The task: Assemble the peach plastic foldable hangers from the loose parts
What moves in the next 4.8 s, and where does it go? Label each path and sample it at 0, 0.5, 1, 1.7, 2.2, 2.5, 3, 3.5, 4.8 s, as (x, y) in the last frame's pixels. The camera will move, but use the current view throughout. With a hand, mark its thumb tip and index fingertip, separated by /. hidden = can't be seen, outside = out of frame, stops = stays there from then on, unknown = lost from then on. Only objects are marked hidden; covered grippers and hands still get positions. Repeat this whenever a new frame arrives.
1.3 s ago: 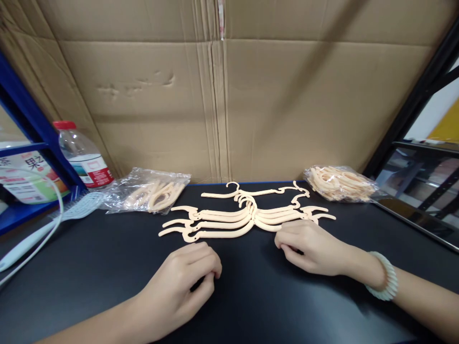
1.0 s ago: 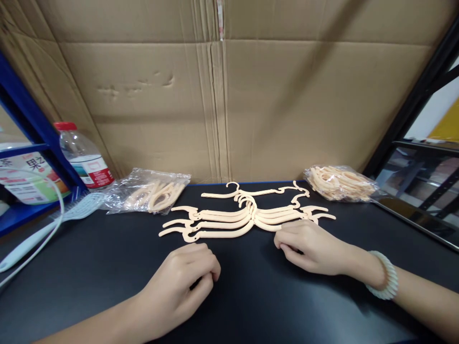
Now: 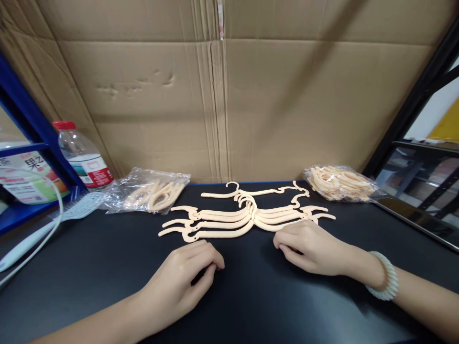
peach foldable hanger: (239, 194) (239, 194) (239, 194) (239, 194) (239, 194) (239, 194) (239, 194) (238, 193) (265, 211)
small curved peach hanger end piece: (301, 189) (301, 189) (301, 189) (301, 189) (300, 185) (292, 178) (227, 227) (208, 232) (173, 224)
left hand: (211, 262)/(221, 274) (215, 263)/(223, 275) (211, 260)/(221, 274) (234, 262)/(246, 271) (234, 264)/(246, 275) (237, 267)/(248, 277) (243, 243)/(244, 250) (233, 235)/(225, 239) (200, 229)/(196, 234)
right hand: (285, 245)/(282, 253) (285, 246)/(282, 254) (288, 243)/(282, 252) (301, 182)/(303, 183) (302, 184)/(303, 187) (293, 179)/(287, 180) (229, 228)/(227, 230) (255, 193)/(252, 194) (287, 215)/(279, 213)

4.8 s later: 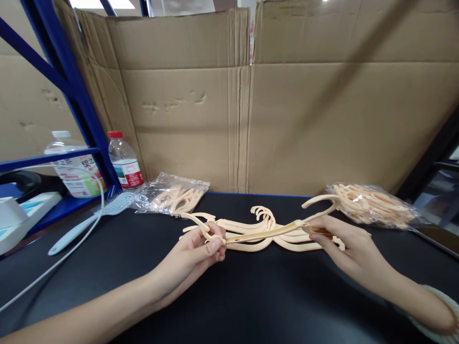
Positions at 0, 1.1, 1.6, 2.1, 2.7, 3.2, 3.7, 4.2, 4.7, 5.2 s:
peach foldable hanger: (290, 226) (285, 242) (286, 235) (286, 224) (284, 220) (277, 247) (274, 238) (269, 220) stops
peach foldable hanger: (273, 240) (273, 240) (273, 240) (273, 240) (273, 240) (273, 240) (274, 233) (270, 216) stops
peach foldable hanger: (271, 232) (271, 232) (271, 232) (271, 232) (271, 232) (271, 232) (273, 228) (270, 212) stops
peach foldable hanger: (270, 226) (270, 226) (270, 226) (270, 226) (270, 226) (270, 226) (270, 226) (269, 209) stops
small curved peach hanger end piece: (204, 229) (203, 232) (199, 232) (194, 236) (199, 249) (193, 258) (203, 234) (209, 218) (209, 215) (210, 213)
left hand: (225, 237)/(221, 241) (223, 253)/(209, 252) (226, 248)/(211, 247) (226, 242)/(214, 244) (240, 313)/(252, 322) (247, 334)/(264, 290) (243, 318)/(259, 274) (245, 283)/(257, 252) (241, 278)/(254, 247) (237, 259)/(243, 237)
right hand: (313, 234)/(304, 231) (311, 245)/(301, 244) (308, 249)/(300, 244) (310, 242)/(300, 236) (307, 237)/(299, 238) (306, 258)/(305, 264) (304, 248)/(286, 230) (297, 228)/(279, 215) (294, 221)/(284, 221) (315, 221)/(302, 221)

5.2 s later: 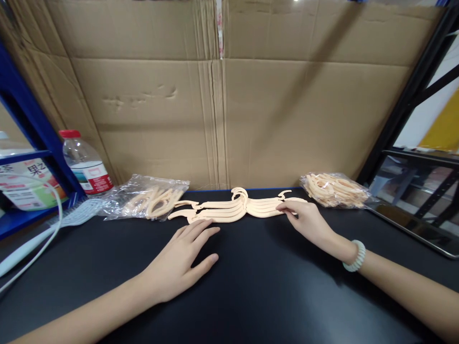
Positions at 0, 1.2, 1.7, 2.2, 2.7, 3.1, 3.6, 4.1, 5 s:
left hand: (215, 254)/(222, 232) (212, 260)/(224, 243) stops
right hand: (288, 210)/(276, 211) (299, 206)/(287, 207) (293, 202)/(290, 205) (301, 199)/(294, 200) (288, 207)/(284, 209) (302, 209)/(289, 213) (300, 202)/(298, 210) (303, 211)/(304, 220) (308, 208)/(303, 213)

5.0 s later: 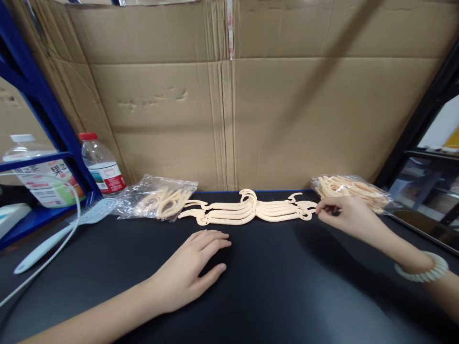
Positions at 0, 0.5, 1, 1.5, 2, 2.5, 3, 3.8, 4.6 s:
peach foldable hanger: (256, 214) (256, 214) (256, 214) (256, 214) (256, 214) (256, 215) (256, 215) (258, 210) (265, 195)
left hand: (222, 264)/(232, 248) (221, 266)/(232, 249) (221, 264)/(233, 249) (221, 264)/(233, 250) (221, 264)/(233, 250) (221, 264)/(233, 249) (221, 264)/(233, 250) (218, 257)/(230, 247) (209, 233)/(207, 216)
right hand: (323, 212)/(317, 217) (320, 210)/(320, 219) (323, 208)/(320, 218) (316, 210)/(313, 214) (301, 221)/(294, 216) (299, 222)/(291, 216) (298, 223)/(290, 218) (299, 218)/(299, 221) (302, 212)/(304, 215)

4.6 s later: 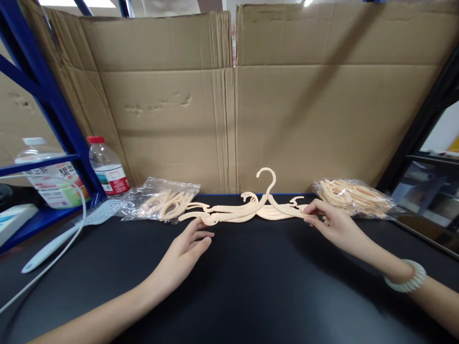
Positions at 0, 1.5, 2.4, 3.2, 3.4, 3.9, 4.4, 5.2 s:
peach foldable hanger: (267, 198) (251, 213) (250, 285) (249, 270) (248, 275) (248, 276) (255, 273) (249, 261)
small curved peach hanger end piece: (204, 219) (211, 239) (229, 246) (240, 240) (244, 242) (242, 243) (249, 244) (243, 238)
left hand: (211, 236)/(209, 219) (221, 241)/(229, 233) (235, 246)/(231, 233) (238, 258)/(237, 237) (241, 261)/(241, 241) (241, 260)/(236, 243) (245, 297)/(254, 254) (238, 286)/(249, 250)
right hand: (304, 215)/(306, 218) (302, 226)/(289, 211) (273, 267)/(273, 263) (281, 292)/(254, 249) (286, 313)/(254, 256) (282, 311)/(252, 259) (273, 278)/(257, 243) (278, 275)/(256, 260)

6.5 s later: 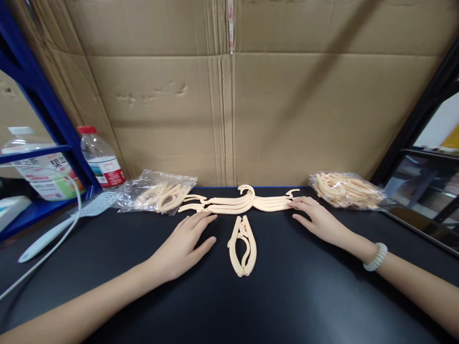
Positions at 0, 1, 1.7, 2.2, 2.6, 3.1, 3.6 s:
peach foldable hanger: (252, 205) (258, 194) (249, 199) (248, 200) (247, 200) (247, 200) (256, 265)
left hand: (213, 238)/(218, 219) (216, 237)/(221, 224) (215, 231)/(213, 207) (215, 228)/(220, 221) (216, 227)/(221, 221) (216, 227)/(221, 220) (227, 238)/(225, 229)
right hand: (294, 213)/(285, 207) (295, 207)/(295, 209) (294, 212)/(288, 209) (294, 213)/(286, 209) (301, 209)/(291, 205) (292, 213)/(286, 201) (286, 221)/(287, 211)

